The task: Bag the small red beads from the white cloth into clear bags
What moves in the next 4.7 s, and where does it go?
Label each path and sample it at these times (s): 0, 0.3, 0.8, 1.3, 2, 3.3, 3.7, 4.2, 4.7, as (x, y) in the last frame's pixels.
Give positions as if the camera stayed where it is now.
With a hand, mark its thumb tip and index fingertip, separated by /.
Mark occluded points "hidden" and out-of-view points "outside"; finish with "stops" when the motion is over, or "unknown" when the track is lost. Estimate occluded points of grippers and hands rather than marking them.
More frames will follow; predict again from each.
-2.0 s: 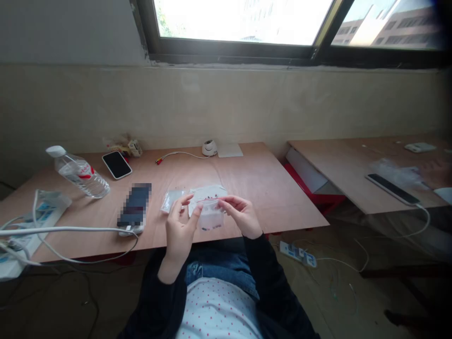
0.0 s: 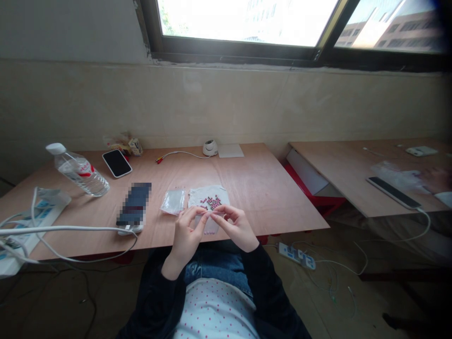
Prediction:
small clear zip bag: (210, 224) (210, 219) (214, 229) (214, 226) (226, 210) (236, 177) stops
left hand: (209, 216)/(209, 217) (207, 214)/(209, 212) (211, 218)/(216, 212) (211, 218)/(216, 214) (211, 214)/(213, 207) (173, 207)/(164, 201) (169, 208)/(163, 201) (166, 209)/(161, 202) (174, 203)/(167, 199)
right hand: (214, 216)/(212, 216) (216, 212)/(214, 214) (212, 218)/(214, 225) (214, 219)/(232, 232) (235, 209)/(234, 209) (243, 178)/(243, 170) (237, 179)/(235, 173) (216, 194)/(213, 189) (193, 212)/(189, 213)

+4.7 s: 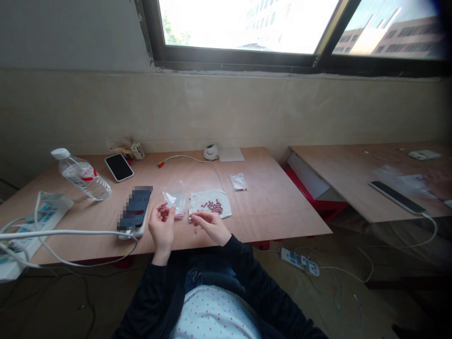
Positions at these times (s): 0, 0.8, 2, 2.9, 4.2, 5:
small clear zip bag: (176, 202) (201, 220) (207, 238) (207, 245) (209, 234) (208, 235)
left hand: (175, 207)/(168, 203) (201, 219)/(193, 226) (213, 233)/(207, 246) (213, 239)/(208, 253) (207, 230)/(205, 239) (209, 237)/(213, 232)
right hand: (193, 217)/(189, 217) (209, 218)/(209, 226) (210, 228)/(210, 242) (211, 228)/(208, 251) (212, 228)/(213, 238) (209, 244)/(205, 227)

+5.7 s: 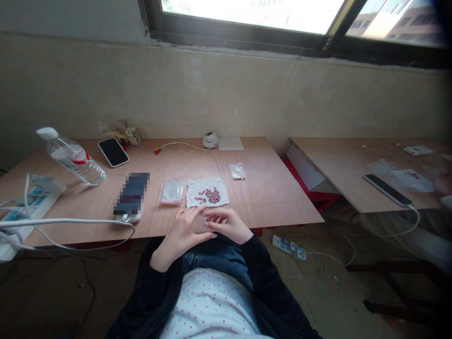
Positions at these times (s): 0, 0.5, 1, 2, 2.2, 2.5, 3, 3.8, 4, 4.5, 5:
small clear zip bag: (201, 224) (201, 226) (201, 226) (198, 222) (198, 220) (197, 218) (191, 208) (191, 210) (190, 209) stops
left hand: (214, 236)/(209, 208) (216, 241)/(212, 212) (212, 232)/(209, 210) (206, 222)/(202, 204) (206, 219)/(202, 203) (204, 215)/(201, 202) (195, 209)/(191, 196) (197, 210)/(195, 197) (196, 211)/(193, 197) stops
right hand: (206, 225)/(203, 217) (204, 234)/(204, 222) (214, 211)/(214, 207) (219, 201)/(220, 201) (215, 197)/(216, 198) (205, 198)/(204, 196) (200, 203)/(200, 202) (195, 199)/(196, 200) (199, 192)/(199, 194) (196, 199)/(197, 198) (191, 196)/(193, 197)

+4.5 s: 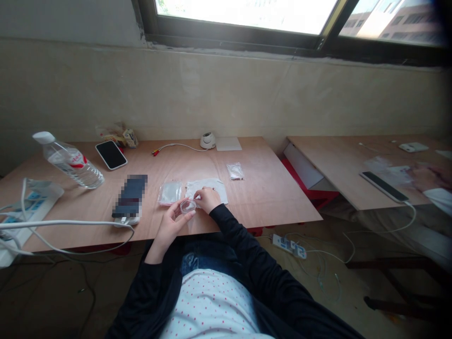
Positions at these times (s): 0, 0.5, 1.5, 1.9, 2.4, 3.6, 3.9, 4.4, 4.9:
small clear zip bag: (188, 211) (186, 209) (187, 208) (187, 207) (188, 212) (188, 211) (194, 214) (199, 216) (199, 217)
left hand: (193, 213)/(189, 199) (192, 212)/(189, 197) (194, 212)/(190, 197) (193, 211)/(190, 196) (194, 217)/(191, 199) (193, 214)/(186, 199) (193, 212)/(189, 201) (192, 211)/(191, 210) (194, 213)/(194, 211)
right hand: (195, 200)/(195, 199) (189, 197)/(191, 198) (193, 194)/(195, 194) (197, 193)/(196, 195) (209, 197)/(208, 196) (195, 219)/(195, 195) (196, 213)/(197, 203) (203, 208)/(204, 210) (203, 210)/(203, 211)

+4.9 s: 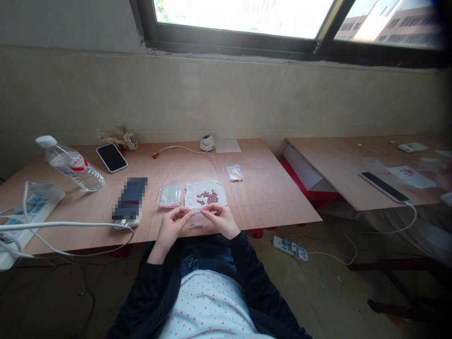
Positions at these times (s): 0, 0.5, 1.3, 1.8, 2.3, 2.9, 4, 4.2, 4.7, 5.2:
small clear zip bag: (198, 218) (198, 219) (198, 219) (199, 219) (202, 223) (206, 226) (235, 190) (234, 182) (231, 174) (231, 173)
left hand: (193, 214)/(193, 213) (194, 215)/(195, 214) (192, 213)/(192, 212) (196, 215)/(196, 214) (198, 217)/(202, 212) (200, 216)/(201, 223) (181, 206)/(182, 202) (180, 206)/(180, 203) (178, 206)/(179, 203) (175, 205)/(173, 202)
right hand: (202, 211)/(202, 212) (200, 213)/(201, 214) (200, 214)/(201, 213) (200, 214)/(200, 215) (199, 218)/(199, 220) (202, 218)/(222, 225) (239, 187)/(239, 186) (238, 182)/(236, 179) (237, 175)/(236, 172) (235, 176)/(238, 170)

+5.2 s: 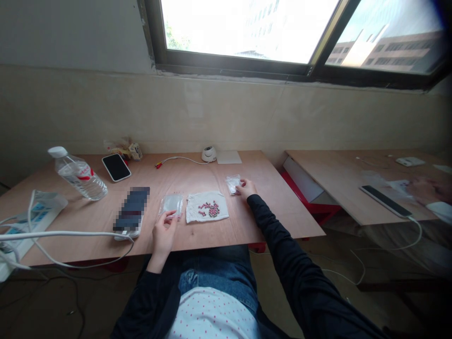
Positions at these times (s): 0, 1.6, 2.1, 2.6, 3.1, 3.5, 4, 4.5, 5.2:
small clear zip bag: hidden (172, 206) (173, 207) (196, 228) (201, 226) stops
left hand: (178, 216)/(177, 213) (167, 213)/(162, 208) (167, 211)/(159, 205) (197, 220)/(193, 214) (202, 226)/(198, 215) (204, 228)/(204, 223) (199, 228)/(200, 231) (199, 228)/(198, 230) (198, 231)/(204, 222)
right hand: (237, 187)/(240, 182) (231, 187)/(243, 179) (219, 193)/(224, 182) (200, 224)/(202, 227) (206, 222)/(205, 225) (207, 223)/(205, 227) (205, 226)/(203, 234) (204, 227)/(203, 229) (202, 235)/(201, 219)

